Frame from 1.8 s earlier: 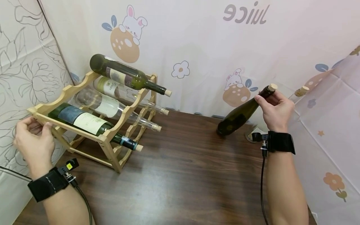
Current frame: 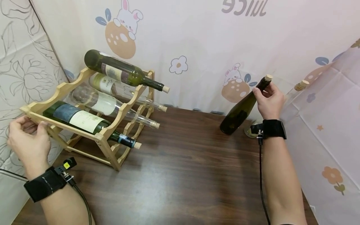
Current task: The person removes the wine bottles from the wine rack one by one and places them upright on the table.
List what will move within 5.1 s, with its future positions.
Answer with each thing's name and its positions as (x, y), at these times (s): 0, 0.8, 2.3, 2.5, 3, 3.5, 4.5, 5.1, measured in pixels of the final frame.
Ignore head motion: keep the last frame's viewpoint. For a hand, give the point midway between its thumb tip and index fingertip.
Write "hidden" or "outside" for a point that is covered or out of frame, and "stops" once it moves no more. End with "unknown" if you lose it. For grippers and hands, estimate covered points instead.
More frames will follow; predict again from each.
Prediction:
right hand: (265, 84) (265, 81) (270, 81) (281, 85) (248, 97) (208, 104) (189, 109) (183, 104)

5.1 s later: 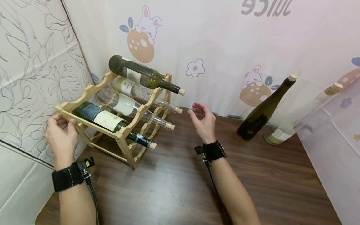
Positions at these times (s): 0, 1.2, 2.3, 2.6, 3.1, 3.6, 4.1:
right hand: (197, 107) (182, 90) (179, 83) (178, 84) (178, 84) (178, 84) (181, 84)

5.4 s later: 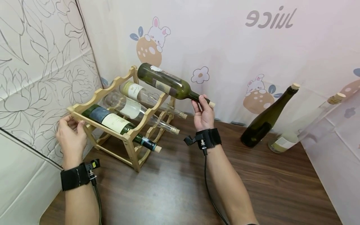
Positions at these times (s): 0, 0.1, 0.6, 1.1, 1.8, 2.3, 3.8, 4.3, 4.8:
olive green bottle with purple label: (170, 84) (171, 84) (179, 88) (189, 92) (207, 96) (219, 99) (239, 106) (241, 109) (242, 112)
right hand: (208, 95) (209, 96) (217, 100) (229, 104) (250, 111) (263, 111) (276, 102) (274, 100) (271, 99)

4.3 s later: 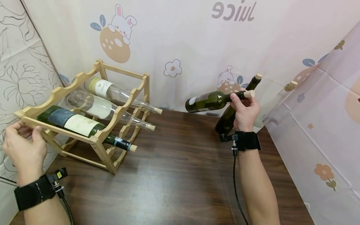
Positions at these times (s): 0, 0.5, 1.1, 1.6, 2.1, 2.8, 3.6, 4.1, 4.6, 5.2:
olive green bottle with purple label: (213, 101) (214, 104) (217, 107) (216, 110) (216, 111) (215, 110) stops
right hand: (242, 91) (239, 90) (236, 89) (232, 92) (232, 91) (232, 88) (231, 86) stops

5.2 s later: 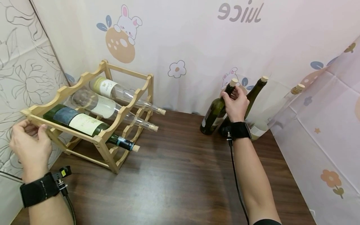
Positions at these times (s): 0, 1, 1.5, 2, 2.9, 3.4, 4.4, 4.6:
right hand: (234, 87) (236, 90) (238, 97) (228, 104) (214, 111) (204, 114) (188, 117) (184, 116)

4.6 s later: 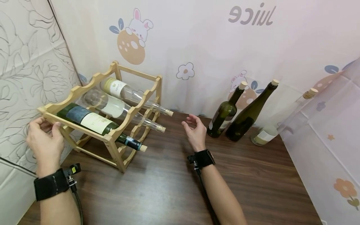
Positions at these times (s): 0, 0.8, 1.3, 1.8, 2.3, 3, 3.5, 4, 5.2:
right hand: (191, 118) (178, 117) (176, 119) (175, 126) (167, 135) (153, 145) (141, 146) (139, 145) (143, 144)

